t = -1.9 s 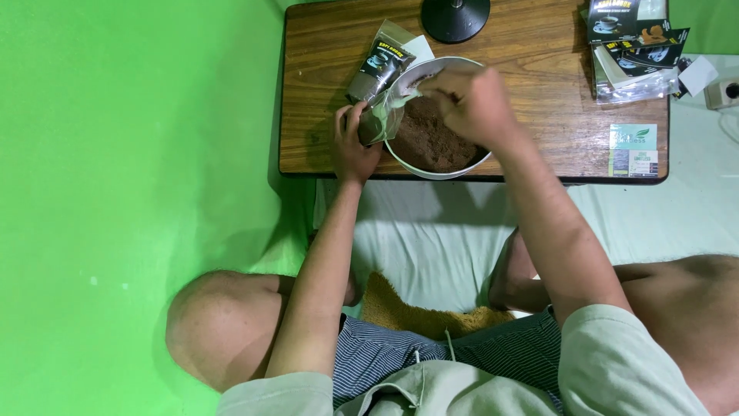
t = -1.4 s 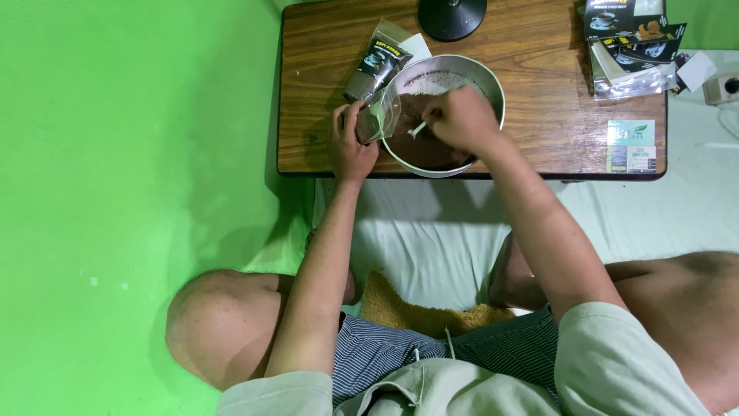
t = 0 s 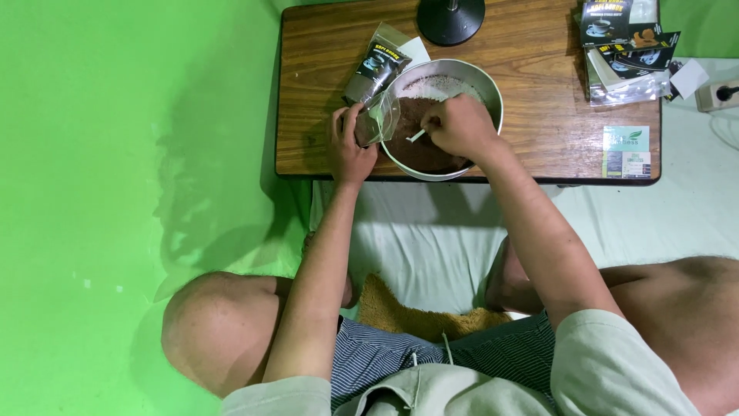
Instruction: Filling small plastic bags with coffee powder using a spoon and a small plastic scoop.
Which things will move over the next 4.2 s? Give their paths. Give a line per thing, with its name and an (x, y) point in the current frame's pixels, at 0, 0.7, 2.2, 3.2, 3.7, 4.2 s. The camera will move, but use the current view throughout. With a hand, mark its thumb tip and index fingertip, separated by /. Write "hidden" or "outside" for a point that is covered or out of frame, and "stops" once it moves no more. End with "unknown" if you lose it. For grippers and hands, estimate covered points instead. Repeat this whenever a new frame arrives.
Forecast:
small white plastic scoop: (418, 134) (403, 106) (388, 111) (434, 102) (393, 112) (421, 129)
right hand: (437, 123)/(429, 123) (428, 99)/(417, 92) (425, 110)/(417, 110) (457, 92)/(449, 88) (425, 108)/(411, 101) (428, 122)/(437, 119)

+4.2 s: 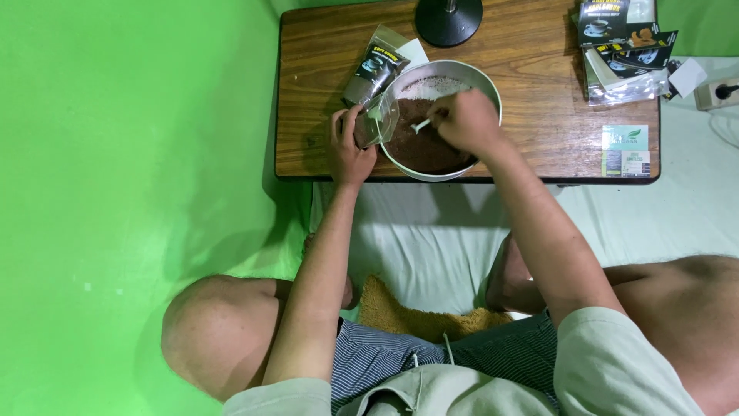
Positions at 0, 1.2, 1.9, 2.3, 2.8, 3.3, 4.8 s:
small white plastic scoop: (423, 124) (438, 89) (434, 111) (446, 91) (390, 106) (415, 134) (412, 138)
open clear plastic bag partly filled with coffee: (375, 122) (342, 117) (363, 116) (373, 120) stops
left hand: (370, 132)/(364, 106) (361, 121)/(344, 103) (371, 125)/(357, 104) (371, 133)/(359, 106) stops
right hand: (430, 117)/(439, 114) (461, 84)/(452, 77) (450, 111)/(444, 105) (466, 84)/(462, 78) (421, 108)/(406, 99) (432, 127)/(431, 130) (430, 129)/(425, 128)

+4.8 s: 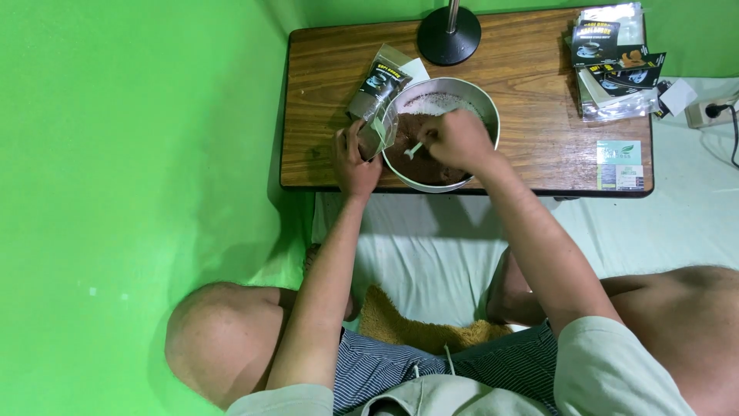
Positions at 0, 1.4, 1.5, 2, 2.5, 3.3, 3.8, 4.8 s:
small white plastic scoop: (415, 149) (408, 110) (399, 115) (419, 147) (432, 107) (410, 148) (434, 107) (417, 134)
left hand: (370, 148)/(366, 122) (390, 142)/(364, 119) (380, 146)/(365, 121) (371, 143)/(367, 118) (379, 146)/(364, 120) (372, 144)/(367, 118) (381, 144)/(365, 119) (371, 145)/(366, 118)
right hand: (432, 140)/(426, 139) (432, 105)/(425, 99) (421, 113)/(415, 106) (433, 139)/(427, 136) (457, 99)/(450, 93) (425, 142)/(418, 139) (457, 102)/(451, 95) (433, 128)/(426, 127)

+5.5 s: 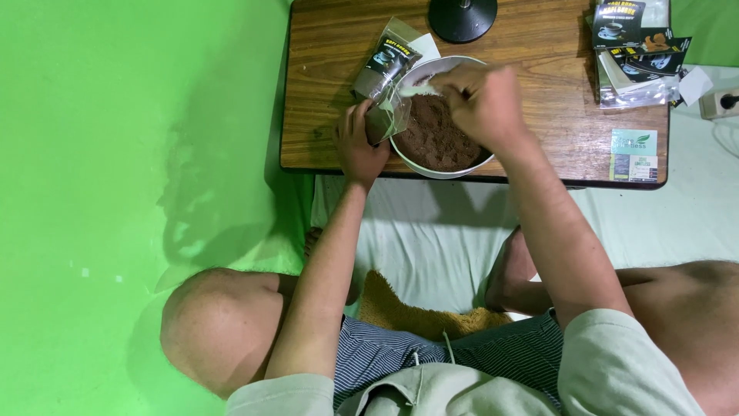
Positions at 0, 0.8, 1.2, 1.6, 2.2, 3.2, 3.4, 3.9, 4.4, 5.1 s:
small white plastic scoop: (417, 90) (448, 91) (409, 95) (416, 122) (443, 86) (428, 115) (448, 90) (429, 83) (420, 122) (413, 92)
right hand: (447, 86)/(430, 81) (471, 82)/(466, 78) (437, 95)/(425, 89) (437, 114)/(432, 117) (471, 79)/(465, 73) (449, 110)/(439, 108) (471, 84)/(463, 75) (451, 77)/(442, 71) (442, 117)/(431, 117) (443, 91)/(433, 84)

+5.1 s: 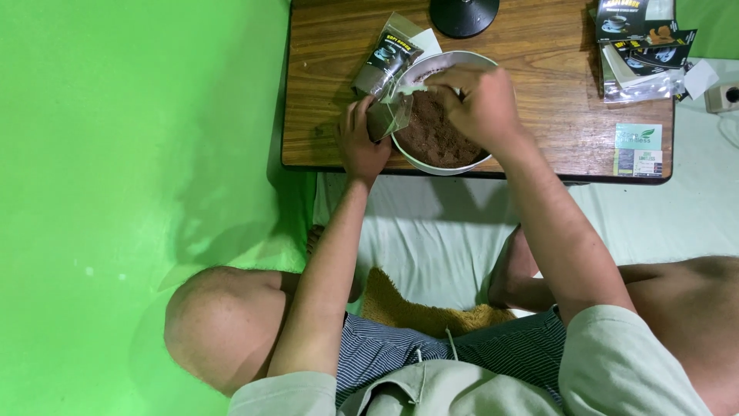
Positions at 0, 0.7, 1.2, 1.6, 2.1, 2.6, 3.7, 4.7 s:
small white plastic scoop: (412, 88) (436, 107) (411, 94) (421, 114) (442, 93) (404, 102) (433, 114) (437, 110)
open clear plastic bag partly filled with coffee: (389, 113) (386, 116) (386, 116) (386, 116) (388, 116) (388, 117) (346, 80) (337, 108)
left hand: (387, 128)/(374, 97) (379, 131)/(371, 99) (386, 131)/(373, 100) (387, 129)/(371, 98) (383, 130)/(371, 99) (388, 130)/(374, 100) (370, 94)/(348, 57) (358, 94)/(330, 80)
right hand: (442, 86)/(432, 79) (461, 102)/(447, 99) (431, 91)/(424, 84) (447, 105)/(432, 102) (462, 87)/(454, 81) (435, 103)/(421, 93) (452, 106)/(448, 103) (455, 109)/(452, 104)

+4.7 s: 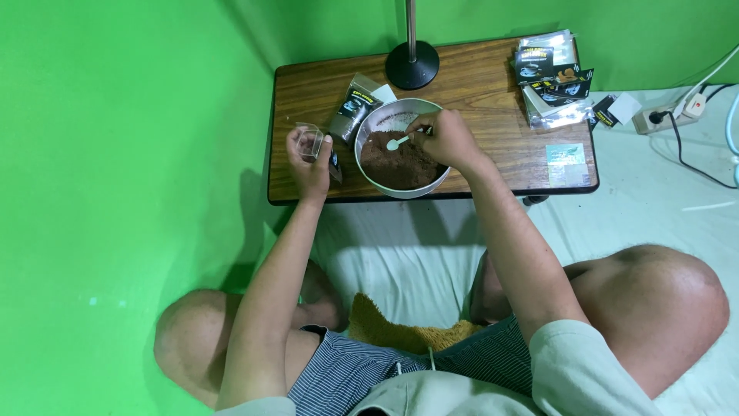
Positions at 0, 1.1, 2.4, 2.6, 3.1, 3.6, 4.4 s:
small white plastic scoop: (398, 142) (398, 145) (405, 149) (400, 144) (388, 155) (402, 136) (376, 144)
open clear plastic bag partly filled with coffee: (315, 148) (329, 148) (348, 173) (349, 172) (355, 167) stops
left hand: (332, 135)/(308, 126) (345, 151)/(329, 129) (356, 190)/(336, 157) (359, 186)/(337, 156) stops
right hand: (413, 140)/(410, 136) (412, 142)/(409, 136) (420, 138)/(419, 131) (419, 134)/(415, 128) (400, 147)/(398, 142) (419, 120)/(418, 115) (395, 135)/(393, 135)

